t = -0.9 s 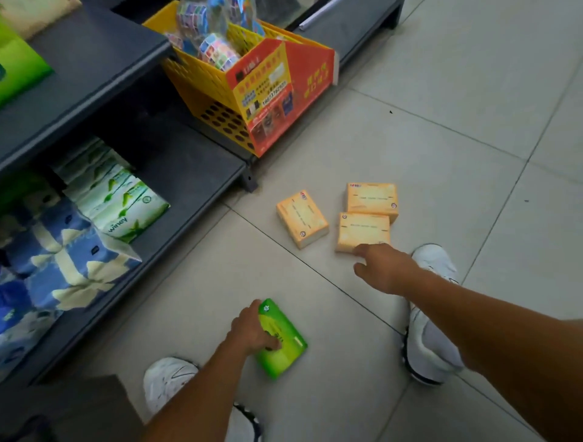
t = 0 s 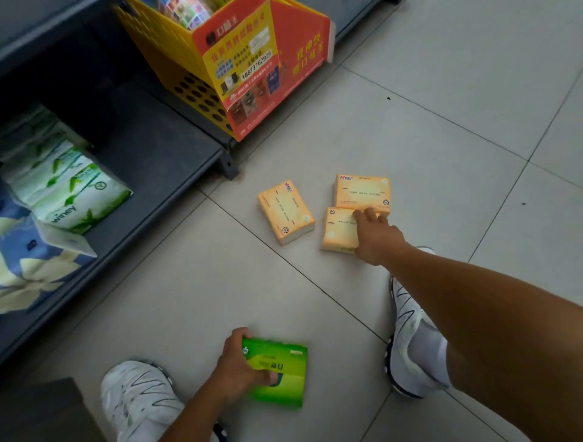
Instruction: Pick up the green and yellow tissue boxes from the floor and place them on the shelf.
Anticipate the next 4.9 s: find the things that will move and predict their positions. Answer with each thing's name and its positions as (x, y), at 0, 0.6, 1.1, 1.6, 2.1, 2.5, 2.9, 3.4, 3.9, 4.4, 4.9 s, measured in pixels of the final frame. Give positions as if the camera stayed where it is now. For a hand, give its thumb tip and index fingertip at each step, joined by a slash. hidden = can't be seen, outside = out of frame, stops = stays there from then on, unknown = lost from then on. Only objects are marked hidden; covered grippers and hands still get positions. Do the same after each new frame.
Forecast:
green tissue pack: (274, 372) (259, 339) (175, 243) outside outside outside outside outside outside stops
yellow tissue pack: (352, 230) (346, 262) (311, 201) (212, 54) outside outside outside outside outside stops
left hand: (277, 386)/(256, 337) (250, 347)/(236, 313) (147, 259)/(123, 225) outside outside outside outside outside outside outside (227, 166)/(207, 144)
right hand: (360, 249)/(359, 213) (346, 284)/(349, 237) (322, 239)/(312, 172) (237, 148)/outside (133, 62)/outside outside outside outside outside outside (339, 109)/(331, 65)

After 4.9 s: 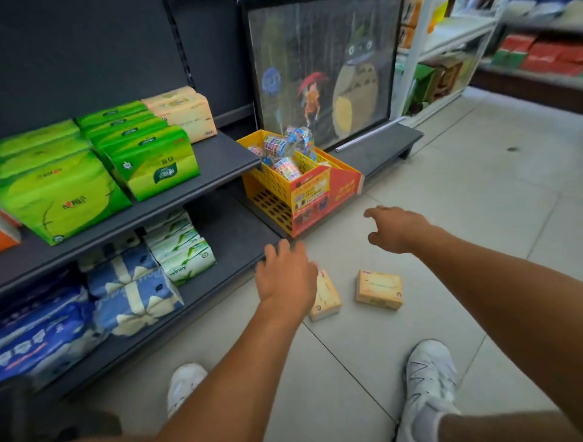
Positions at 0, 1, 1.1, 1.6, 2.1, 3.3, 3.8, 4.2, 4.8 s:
yellow tissue pack: (325, 294) (318, 303) (321, 308) (316, 310) (308, 308) (297, 179) (270, 168) (252, 158) (237, 148)
yellow tissue pack: (379, 289) (379, 289) (379, 289) (379, 289) (360, 292) (346, 172) (257, 129) (235, 121) (209, 117)
left hand: (314, 256)/(300, 243) (329, 297)/(307, 282) (330, 300)/(308, 287) (325, 295)/(303, 286) (314, 292)/(299, 282) (291, 162)/(287, 167) (262, 156)/(237, 132) (243, 154)/(214, 124) (223, 172)/(227, 122)
right hand: (370, 234)/(365, 210) (386, 288)/(385, 277) (386, 292)/(386, 280) (386, 284)/(406, 293) (363, 291)/(383, 284) (345, 138)/(326, 150) (267, 171)/(265, 134) (248, 159)/(244, 125) (233, 144)/(231, 117)

